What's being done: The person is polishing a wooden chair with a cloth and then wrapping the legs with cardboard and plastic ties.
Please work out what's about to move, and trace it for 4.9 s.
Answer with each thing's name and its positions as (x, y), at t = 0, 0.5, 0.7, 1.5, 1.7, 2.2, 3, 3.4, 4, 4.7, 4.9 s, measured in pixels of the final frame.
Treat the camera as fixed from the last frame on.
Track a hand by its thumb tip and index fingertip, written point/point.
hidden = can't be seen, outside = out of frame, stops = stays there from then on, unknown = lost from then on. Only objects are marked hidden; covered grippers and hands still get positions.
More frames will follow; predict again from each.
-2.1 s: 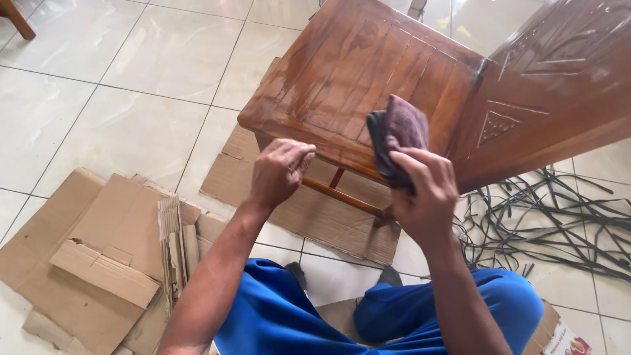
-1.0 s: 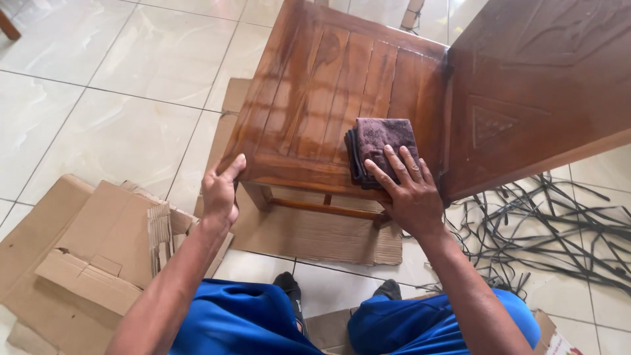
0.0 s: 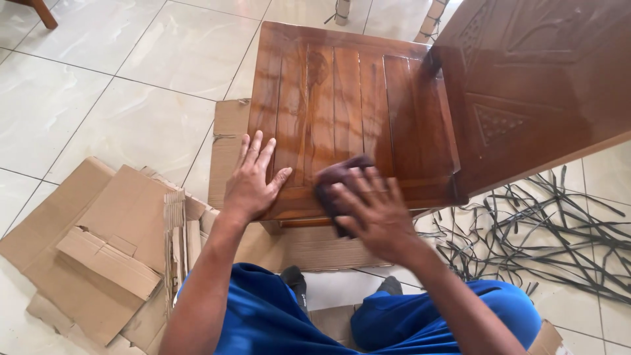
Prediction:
folded dark purple cloth: (347, 192) (312, 185) (355, 180) (378, 181) (430, 175) (423, 133) (416, 147) (381, 107) (407, 120) (348, 108) (294, 147)
left hand: (291, 171)/(273, 142) (282, 164)/(271, 141) (282, 166)/(268, 141) (303, 193)/(290, 157) (316, 207)/(309, 170) (327, 210)/(324, 176) (326, 212)/(323, 177) (326, 204)/(322, 175) (303, 185)/(292, 162) (299, 176)/(282, 150) (298, 177)/(274, 146)
right hand: (338, 222)/(335, 188) (294, 228)/(299, 178) (337, 220)/(342, 175) (360, 204)/(362, 173) (403, 192)/(419, 165) (387, 137)/(415, 118) (384, 171)/(405, 135) (348, 128)/(368, 99) (382, 138)/(394, 110) (322, 125)/(333, 97) (282, 184)/(271, 148)

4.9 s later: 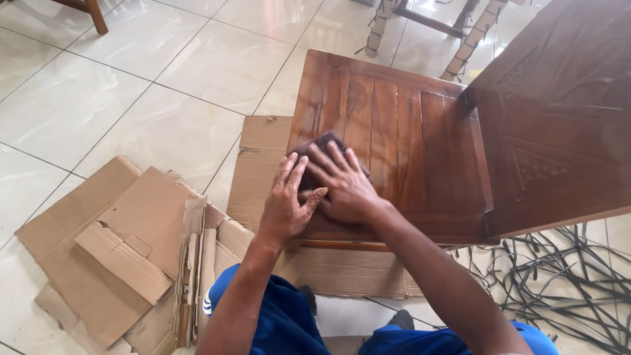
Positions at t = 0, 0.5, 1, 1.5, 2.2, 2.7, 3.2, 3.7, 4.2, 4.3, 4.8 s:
folded dark purple cloth: (323, 163) (348, 135) (365, 115) (313, 83) (368, 85) (432, 97) (429, 140) (425, 197) (433, 158) (435, 166) (435, 219)
left hand: (327, 193)/(306, 159) (336, 204)/(317, 164) (322, 178)/(317, 157) (306, 121)/(303, 90) (318, 126)/(302, 91) (322, 124)/(304, 100) (318, 124)/(300, 102) (299, 125)/(292, 119) (320, 167)/(306, 151) (319, 164)/(306, 149) (321, 166)/(311, 151)
right hand: (307, 197)/(302, 161) (324, 157)/(330, 127) (340, 131)/(350, 108) (299, 102)/(295, 79) (346, 94)/(354, 77) (407, 96)/(422, 85) (407, 147)/(418, 129) (402, 216)/(411, 187) (405, 161)/(426, 144) (406, 172)/(423, 151) (414, 236)/(416, 211)

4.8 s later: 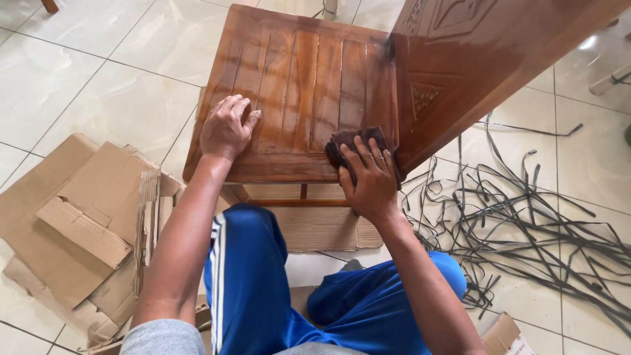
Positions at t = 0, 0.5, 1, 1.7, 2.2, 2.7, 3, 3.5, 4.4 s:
folded dark purple cloth: (360, 153) (348, 154) (367, 115) (448, 87) (419, 90) (413, 92) (451, 41) (437, 14) (534, 45)
left hand: (256, 114)/(246, 101) (261, 119)/(256, 107) (336, 118)/(342, 108) (352, 124)/(360, 117) (353, 117)/(359, 108) (352, 122)/(361, 107) stops
right hand: (342, 171)/(341, 146) (325, 176)/(331, 148) (371, 114)/(375, 107) (412, 115)/(415, 83) (388, 111)/(389, 88) (384, 110)/(383, 86) (412, 65)/(413, 37) (402, 37)/(407, 12) (459, 75)/(489, 23)

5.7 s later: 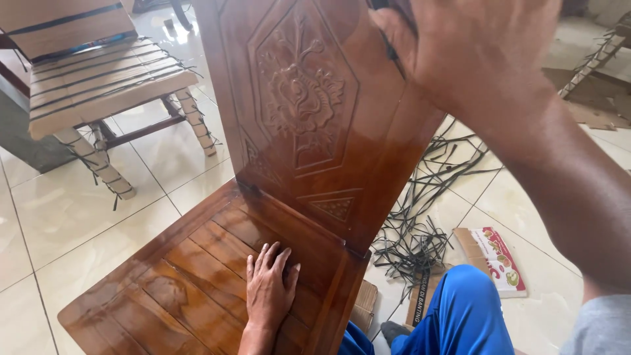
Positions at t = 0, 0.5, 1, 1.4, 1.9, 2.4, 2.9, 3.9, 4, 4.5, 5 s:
folded dark purple cloth: hidden hidden hidden hidden hidden (231, 93) (283, 102) (303, 184) (316, 199) (317, 236) (256, 195)
left hand: (298, 267)/(287, 249) (296, 267)/(287, 250) (290, 254)/(277, 231) (302, 202)/(277, 175) (310, 209)/(276, 177) (293, 198)/(259, 176) (279, 204)/(256, 183) (262, 203)/(244, 184) (264, 201)/(248, 182) (266, 200)/(256, 183) (232, 220)/(222, 207)

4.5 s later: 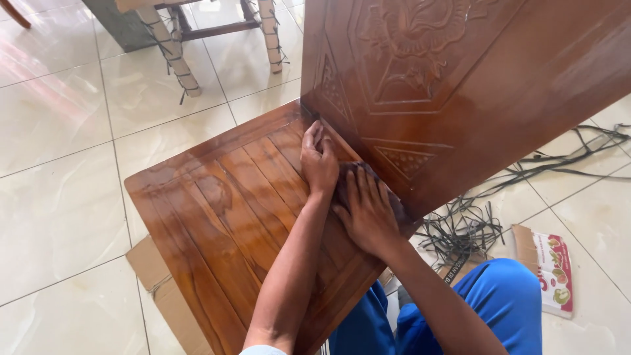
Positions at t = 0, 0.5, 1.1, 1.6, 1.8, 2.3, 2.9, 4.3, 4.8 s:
folded dark purple cloth: (367, 189) (315, 136) (289, 113) (309, 144) (314, 162) (360, 215) (346, 218) (413, 260) (411, 275)
left hand: (326, 142)/(320, 121) (288, 152)/(281, 137) (273, 191)/(269, 174) (269, 183)/(261, 165) (267, 183)/(262, 167) (266, 185)/(263, 172) (264, 194)/(263, 189) (321, 224)/(317, 220) (323, 220)/(319, 218)
right hand: (336, 206)/(350, 173) (299, 150)/(306, 124) (271, 128)/(277, 104) (296, 165)/(302, 136) (299, 186)/(302, 153) (349, 249)/(347, 211) (339, 253)/(333, 216) (429, 267)/(414, 254) (417, 277)/(413, 273)

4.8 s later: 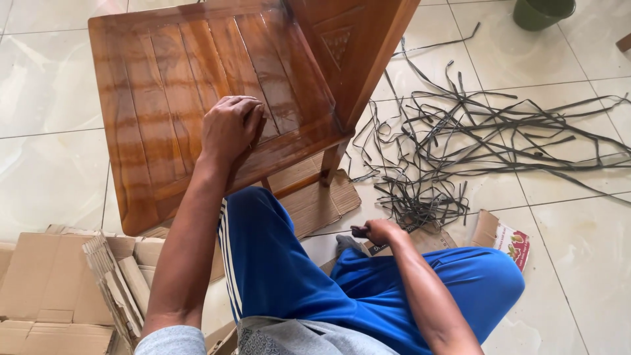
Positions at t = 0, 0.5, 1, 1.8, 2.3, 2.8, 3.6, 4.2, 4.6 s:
glossy carved wooden chair: (258, 89) (258, 89) (258, 89) (250, 66) (275, 29) (291, 16) (304, 13) (291, 16) (290, 17)
left hand: (262, 108)/(260, 107) (262, 107)/(263, 105) (246, 108)/(247, 100) (151, 118)/(146, 121) (214, 73)/(196, 92) (255, 75)/(236, 87) (202, 43)/(210, 57) (209, 55)/(215, 66) (210, 60)/(214, 70)
right hand: (366, 234)/(366, 232) (372, 252)/(371, 244) (327, 182)/(330, 165) (310, 121)/(332, 112) (360, 51)/(373, 44) (372, 40)/(388, 36) (339, 93)/(366, 84) (358, 93)/(375, 79) (361, 87)/(375, 71)

